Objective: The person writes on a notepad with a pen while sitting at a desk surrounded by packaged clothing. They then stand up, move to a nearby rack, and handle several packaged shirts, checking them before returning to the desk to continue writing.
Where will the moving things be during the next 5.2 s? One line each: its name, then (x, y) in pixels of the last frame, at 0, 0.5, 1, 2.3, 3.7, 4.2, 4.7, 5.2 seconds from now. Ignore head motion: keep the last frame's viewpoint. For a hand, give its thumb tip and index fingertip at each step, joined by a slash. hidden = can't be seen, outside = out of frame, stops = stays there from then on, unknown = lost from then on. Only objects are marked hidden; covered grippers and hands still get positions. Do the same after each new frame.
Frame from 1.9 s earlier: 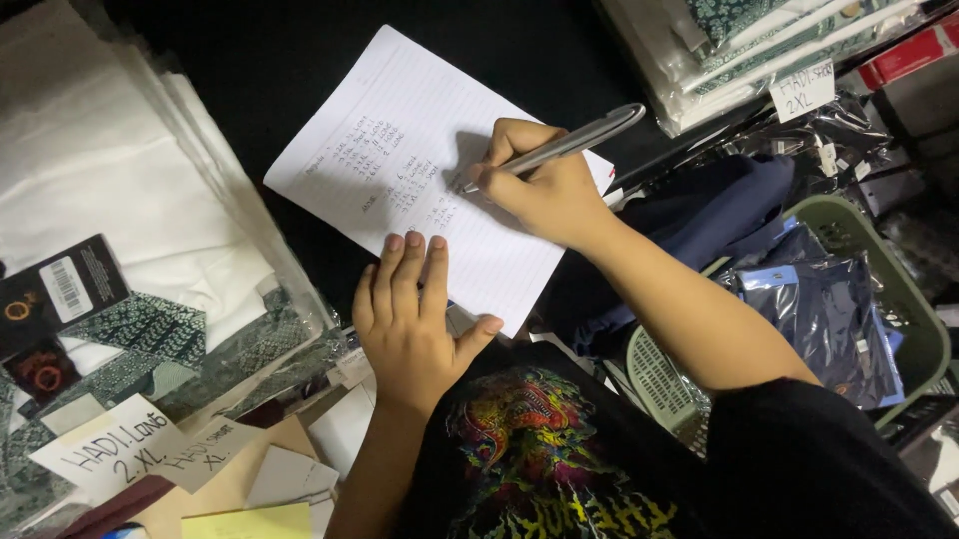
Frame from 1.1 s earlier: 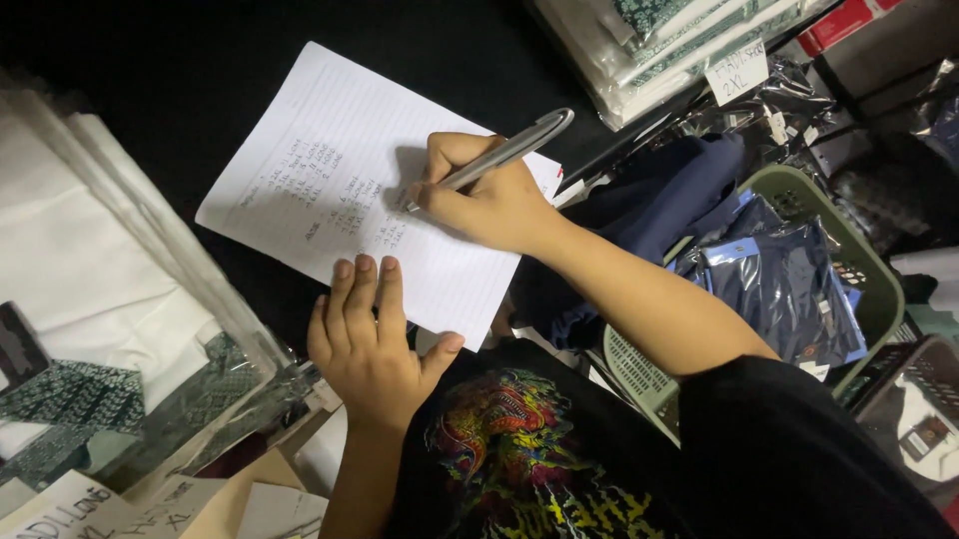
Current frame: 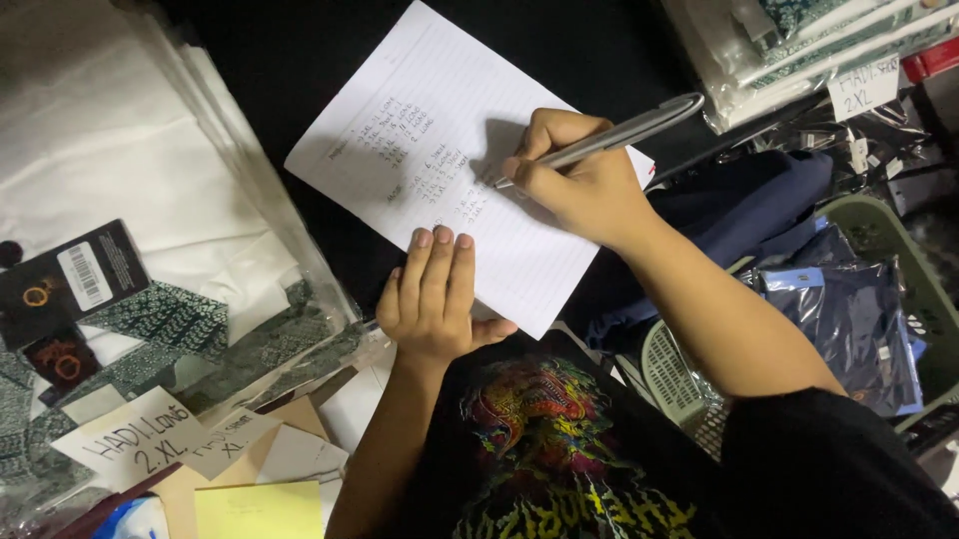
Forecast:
silver pen: (599, 142) (600, 142) (605, 135) (648, 159) (759, 211) (791, 170) (774, 195) (758, 195)
stack of packaged white shirts with green trim: (794, 42) (794, 42) (794, 42) (794, 42) outside outside outside outside
left hand: (516, 335)/(470, 238) (515, 334)/(469, 238) (514, 333)/(466, 240) (523, 340)/(471, 239) outside outside outside outside
right hand: (510, 165)/(528, 180) (510, 164)/(525, 177) (512, 151)/(533, 164) (571, 148)/(550, 146) (793, 200)/(795, 123) (787, 151)/(870, 83) (794, 157)/(811, 111) (787, 154)/(794, 125)

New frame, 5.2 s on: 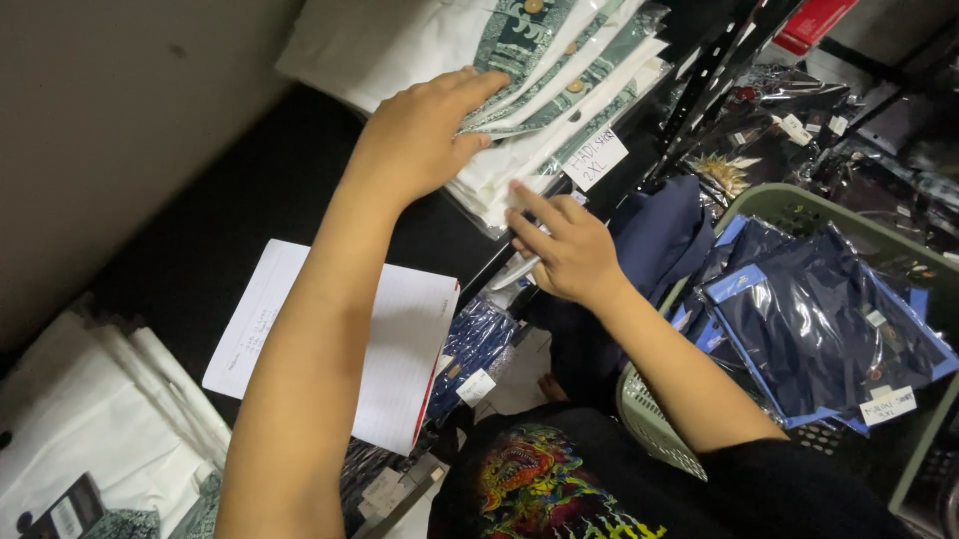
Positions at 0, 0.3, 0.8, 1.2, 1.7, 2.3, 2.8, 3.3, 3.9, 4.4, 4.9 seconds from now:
silver pen: (518, 271) (521, 269) (507, 252) (509, 256) (501, 242) (496, 240) (498, 246) (487, 239) (546, 288) (528, 269) (509, 260)
left hand: (482, 139)/(505, 80) (482, 136)/(505, 77) (481, 126)/(504, 81) (477, 121)/(503, 83) (480, 124)/(501, 90) (457, 104)/(480, 74) (454, 106)/(476, 76) (457, 113)/(474, 81) (523, 217)/(498, 72) (494, 161)/(510, 52) (498, 162)/(508, 52)
right hand: (523, 236)/(511, 217) (522, 239)/(513, 214) (515, 225)/(506, 198) (521, 222)/(508, 203) (510, 215)/(494, 185) (518, 207)/(500, 189) (514, 212)/(496, 187) (501, 209)/(481, 176) (548, 259)/(535, 230) (527, 243)/(515, 207) (511, 233)/(505, 193)

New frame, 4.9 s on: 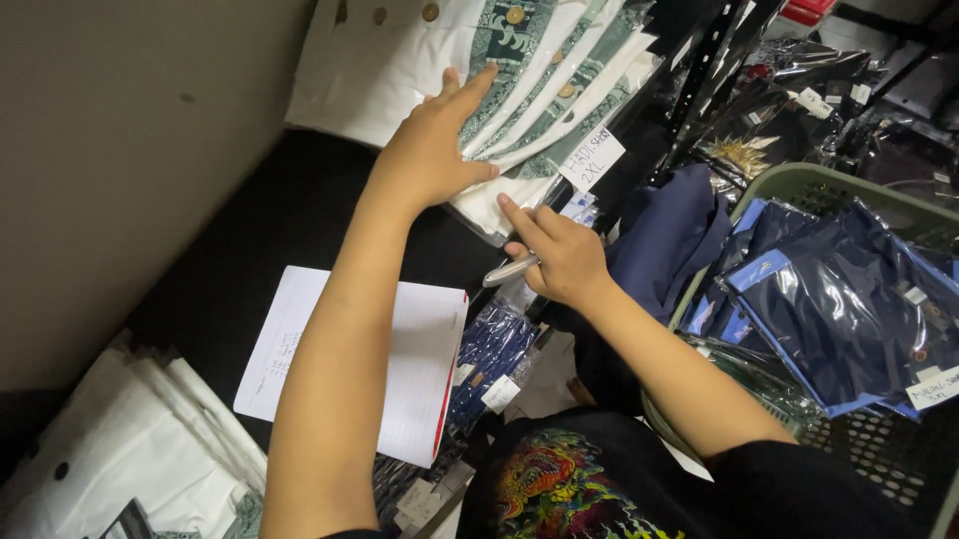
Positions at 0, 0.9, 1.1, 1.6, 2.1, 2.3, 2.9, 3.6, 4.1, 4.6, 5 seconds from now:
silver pen: (514, 268) (513, 268) (511, 267) (512, 250) (514, 248) (510, 240) (498, 236) (499, 218) (538, 263) (637, 320) (579, 292)
stack of packaged white shirts with green trim: (479, 75) (479, 74) (479, 76) (481, 76) (480, 76) (481, 77) (477, 78) (476, 74) (492, 104) stops
left hand: (493, 174)/(492, 67) (494, 170)/(492, 65) (493, 167)/(492, 65) (493, 163)/(492, 65) (505, 184)/(489, 66) (507, 174)/(491, 68) (498, 134)/(489, 71) (483, 109)/(485, 72) (503, 178)/(440, 94) (392, 480)/(335, 427) (362, 441)/(349, 443)
right hand: (513, 242)/(503, 203) (516, 236)/(504, 213) (515, 233)/(507, 219) (515, 227)/(509, 188) (512, 218)/(514, 192) (508, 219)/(512, 185) (510, 203)/(504, 185) (511, 195)/(496, 158) (538, 236)/(535, 197) (606, 292)/(583, 300) (523, 279)/(525, 280)

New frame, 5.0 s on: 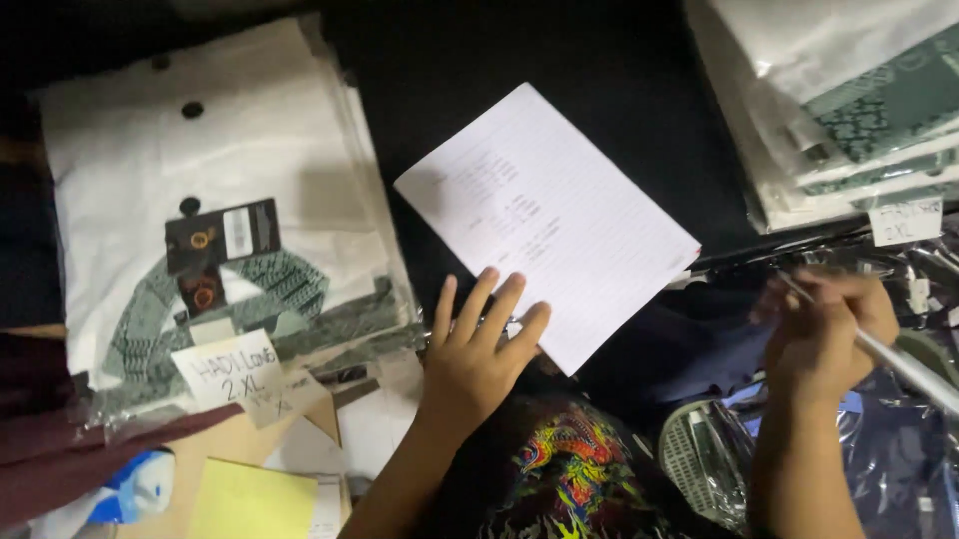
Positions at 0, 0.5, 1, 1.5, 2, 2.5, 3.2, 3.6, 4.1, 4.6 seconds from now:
silver pen: (877, 347) (631, 216) (630, 230) (618, 232) (621, 232) (633, 229) (691, 181) (649, 211) stops
left hand: (534, 320)/(541, 317) (515, 303)/(525, 285) (510, 301)/(526, 279) (515, 296)/(521, 280) (518, 292)/(520, 278) (493, 294)/(523, 279) (510, 309)/(531, 280) (513, 289)/(542, 259) (514, 289)/(542, 252) (507, 287)/(535, 252)
right hand: (803, 291)/(805, 293) (553, 240)/(559, 242) (552, 235)/(580, 250) (539, 233)/(573, 253) (542, 231)/(577, 250) (558, 231)/(588, 247) (629, 179)/(638, 186) (565, 216)/(573, 228) (568, 213)/(570, 217) (566, 230)/(568, 229)

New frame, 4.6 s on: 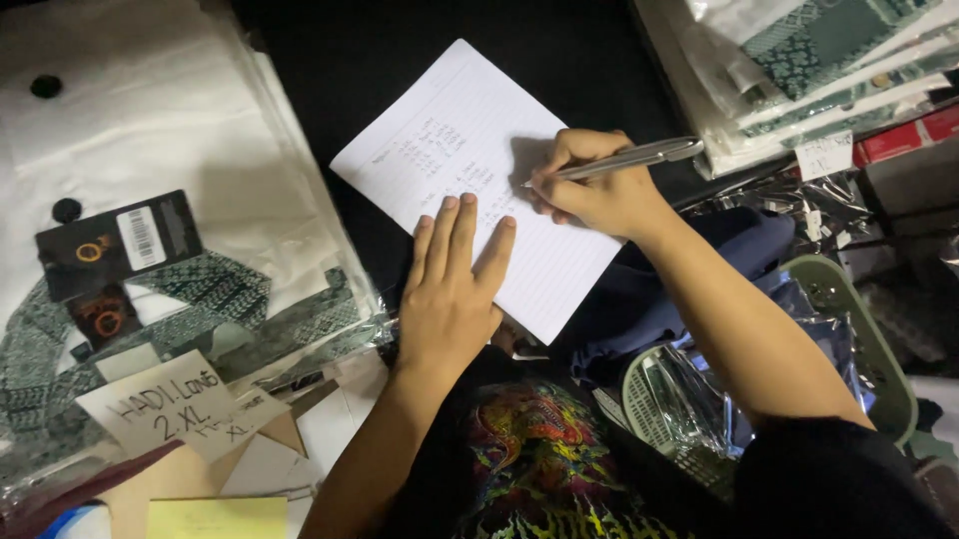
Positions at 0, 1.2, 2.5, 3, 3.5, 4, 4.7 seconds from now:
silver pen: (614, 163) (613, 176) (595, 172) stops
right hand: (537, 190)/(539, 189) (529, 186)/(556, 201) (514, 188)/(552, 204) stops

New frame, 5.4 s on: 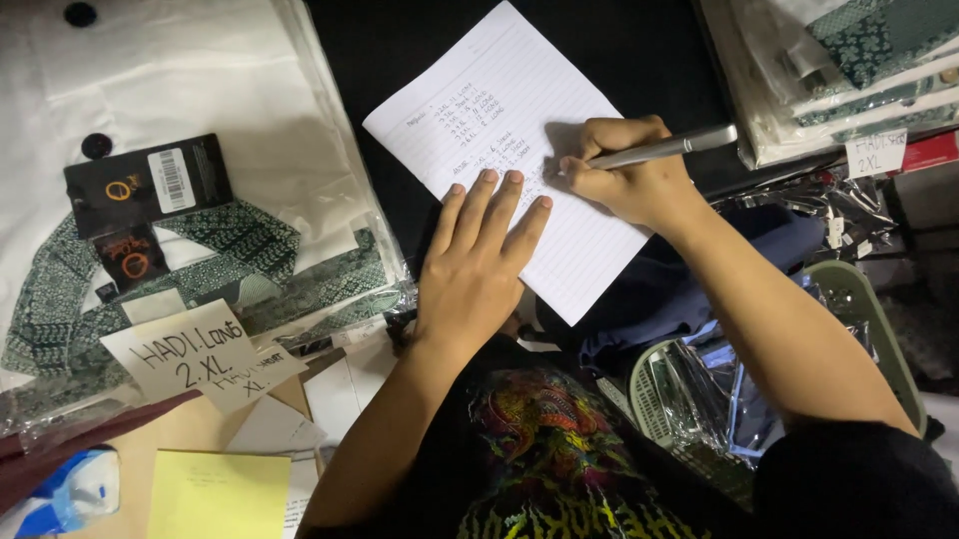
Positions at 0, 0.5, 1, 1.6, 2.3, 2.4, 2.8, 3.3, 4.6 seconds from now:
silver pen: (646, 153) (648, 153) (656, 146) (654, 144) (653, 143) (652, 141) (648, 144) (652, 142) (653, 328)
white lined notepad: (527, 160) (527, 160) (527, 160) (527, 160) (527, 160) (527, 160) (527, 160) (527, 160) (587, 194)
left hand: (516, 228)/(550, 196) (515, 229)/(552, 196) (518, 229)/(553, 197) (488, 239)/(548, 199) (494, 235)/(549, 198) (494, 235)/(549, 198) (492, 238)/(549, 196) (494, 235)/(549, 199) (503, 250)/(527, 170)
right hand: (555, 161)/(593, 180) (557, 160)/(596, 179) (568, 152)/(603, 171) (571, 157)/(603, 174) (570, 154)/(605, 172) (568, 156)/(600, 173) (567, 157)/(595, 174) (567, 160)/(600, 176) (631, 290)/(630, 293)

